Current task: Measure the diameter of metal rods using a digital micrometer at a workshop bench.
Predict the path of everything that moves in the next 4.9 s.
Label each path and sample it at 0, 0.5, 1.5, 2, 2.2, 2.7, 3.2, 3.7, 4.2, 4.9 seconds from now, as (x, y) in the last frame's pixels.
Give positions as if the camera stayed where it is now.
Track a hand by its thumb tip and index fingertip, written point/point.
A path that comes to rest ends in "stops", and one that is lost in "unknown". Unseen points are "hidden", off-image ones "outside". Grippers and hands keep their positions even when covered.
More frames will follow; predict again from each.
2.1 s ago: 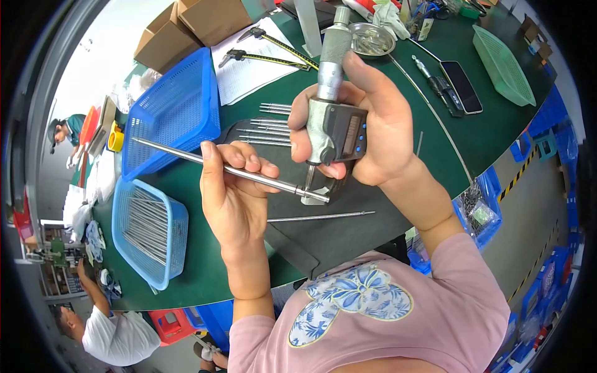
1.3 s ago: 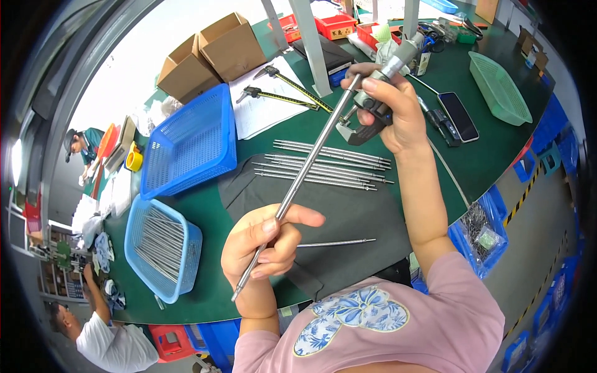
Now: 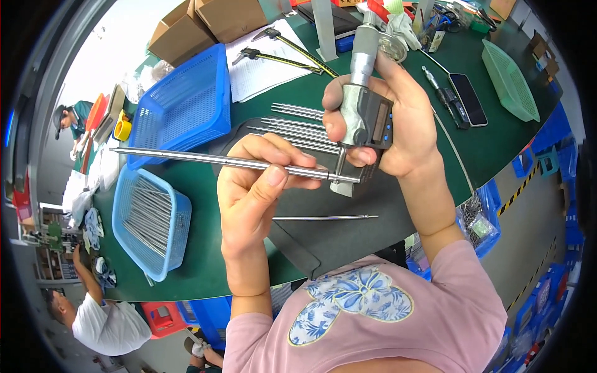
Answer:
digital micrometer: (362, 110) (361, 113) (357, 118) (355, 119) (355, 119) (358, 119) (354, 120) (362, 119) (397, 106) (414, 80)
steel rod: (237, 162) (237, 163) (240, 163) (240, 164) (238, 165) (242, 164) (239, 168) (248, 164) (181, 172) hidden
left hand: (278, 167)/(285, 157) (280, 170)/(283, 159) (273, 172)/(275, 162) (269, 175)/(274, 163) (271, 175)/(274, 165) (271, 174)/(273, 164) (264, 178)/(269, 166) (273, 176)/(275, 165) (194, 173)/(202, 150) (154, 209)/(147, 206)
right hand: (385, 51)/(329, 90) (388, 51)/(324, 102) (388, 51)/(321, 111) (381, 54)/(320, 109) (382, 56)/(321, 103) (389, 50)/(322, 112) (377, 57)/(319, 105) (391, 53)/(330, 110) (427, 48)/(367, 70) (453, 35)/(390, 36)

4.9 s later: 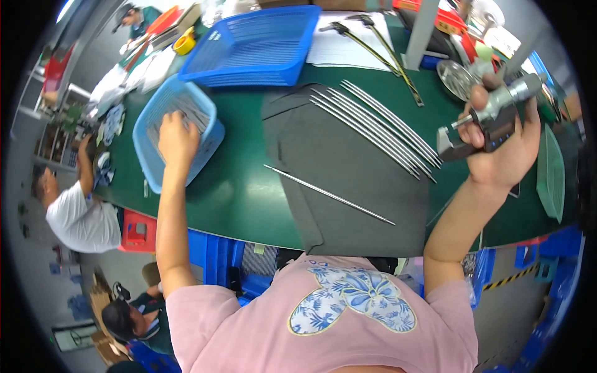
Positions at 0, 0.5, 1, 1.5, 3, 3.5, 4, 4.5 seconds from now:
digital micrometer: (490, 119) (506, 122) (498, 114) (472, 120) (472, 122) (480, 124) (473, 121) (467, 120)
steel rod: (367, 135) (385, 143) (367, 147) (471, 48) hidden hidden (549, 102) (529, 100)
left hand: (189, 123)/(183, 117) (343, 130)/(347, 125) (316, 136)/(320, 133) (290, 73)/(296, 60) (347, 91)/(349, 77) (352, 91)/(355, 70) unknown
right hand: (532, 102)/(488, 74) (544, 114)/(500, 76) (536, 103)/(490, 72) (514, 94)/(456, 83) (514, 89)/(450, 94) (515, 91)/(459, 93) (507, 87)/(451, 87) (502, 83)/(456, 91)

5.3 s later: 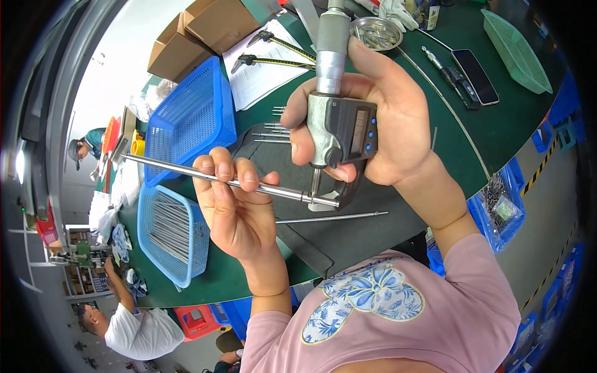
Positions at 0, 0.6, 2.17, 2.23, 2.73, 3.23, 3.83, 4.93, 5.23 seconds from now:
digital micrometer: (336, 121) (357, 104) (372, 98) (372, 100) (367, 104) (367, 108) (366, 111) (359, 115) (361, 117)
steel rod: (231, 182) (227, 181) (238, 171) (239, 172) (242, 173) stops
left hand: (213, 186)/(208, 166) (209, 184)/(203, 141) (255, 171)/(248, 158) (256, 172)/(250, 160) (262, 175)/(253, 158) stops
right hand: (362, 36)/(290, 107) (381, 26)/(316, 93) (400, 22)/(329, 85) (398, 24)/(329, 88) (385, 30)/(325, 86) (390, 26)/(324, 95) (394, 25)/(322, 103) (380, 34)/(316, 109) (383, 30)/(317, 104)

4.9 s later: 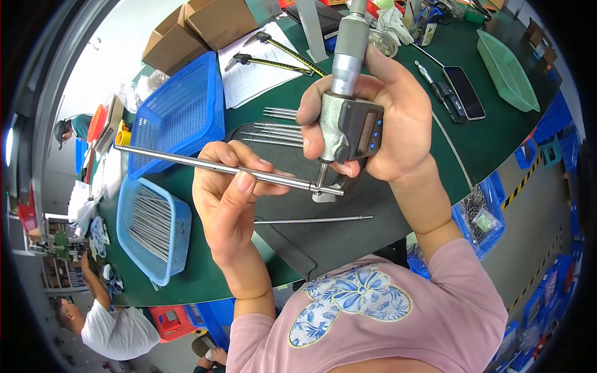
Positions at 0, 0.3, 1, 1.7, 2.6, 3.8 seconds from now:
digital micrometer: (348, 118) (349, 120) (346, 123) (330, 124) (390, 91) (416, 83)
steel rod: (231, 169) (232, 170) (230, 175) (210, 179) hidden hidden
steel rod: (275, 144) (275, 144) (275, 144) (275, 144) (275, 144) (266, 195)
right hand: (374, 46)/(308, 109) (378, 42)/(310, 105) (377, 44)/(304, 111) (354, 49)/(292, 115) (434, 30)/(356, 47) (461, 38)/(390, 43)

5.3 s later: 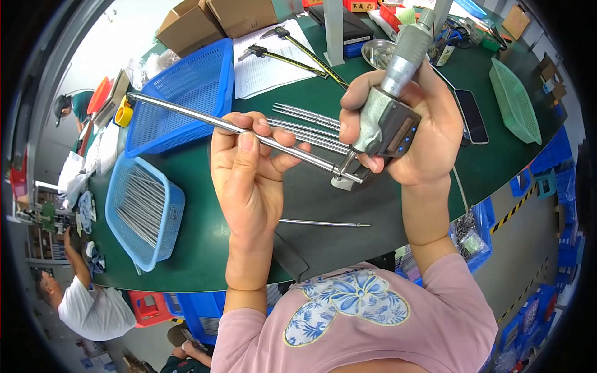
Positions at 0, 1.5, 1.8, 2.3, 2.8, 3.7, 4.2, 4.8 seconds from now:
digital micrometer: (386, 116) (383, 120) (379, 124) (379, 122) (384, 125) (420, 77) (409, 93) (395, 106)
steel rod: (246, 133) hidden (321, 133) (299, 135) (307, 161) (312, 174) (220, 129) (224, 164)
right hand: (427, 56)/(350, 94) (424, 60)/(354, 95) (416, 60)/(346, 102) (425, 59)/(338, 95) (420, 60)/(351, 105) (426, 49)/(413, 32) (403, 66)/(404, 56) (441, 55)/(359, 84)

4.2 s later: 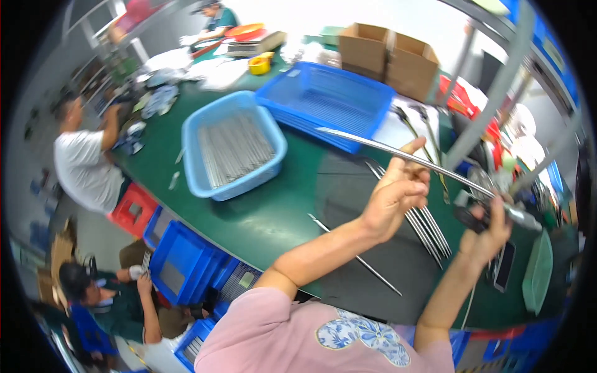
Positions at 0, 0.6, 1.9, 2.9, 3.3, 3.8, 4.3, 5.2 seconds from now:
digital micrometer: (490, 214) (486, 215) (483, 222) stops
steel rod: (410, 158) (405, 181) (413, 185) (413, 189) (412, 185) (413, 188) stops
left hand: (421, 182)/(422, 145) (422, 192)/(418, 188) (429, 204)/(421, 204) (423, 203)/(416, 203) (425, 201)/(418, 201) (423, 201)/(416, 202) (423, 202)/(418, 202) (420, 201)/(413, 201)
right hand: (497, 196)/(500, 190) (520, 201)/(479, 192) (518, 200)/(475, 201) (512, 198)/(470, 199) (515, 198)/(469, 198) (511, 197)/(472, 200) (513, 199)/(474, 203) (511, 194)/(474, 202)

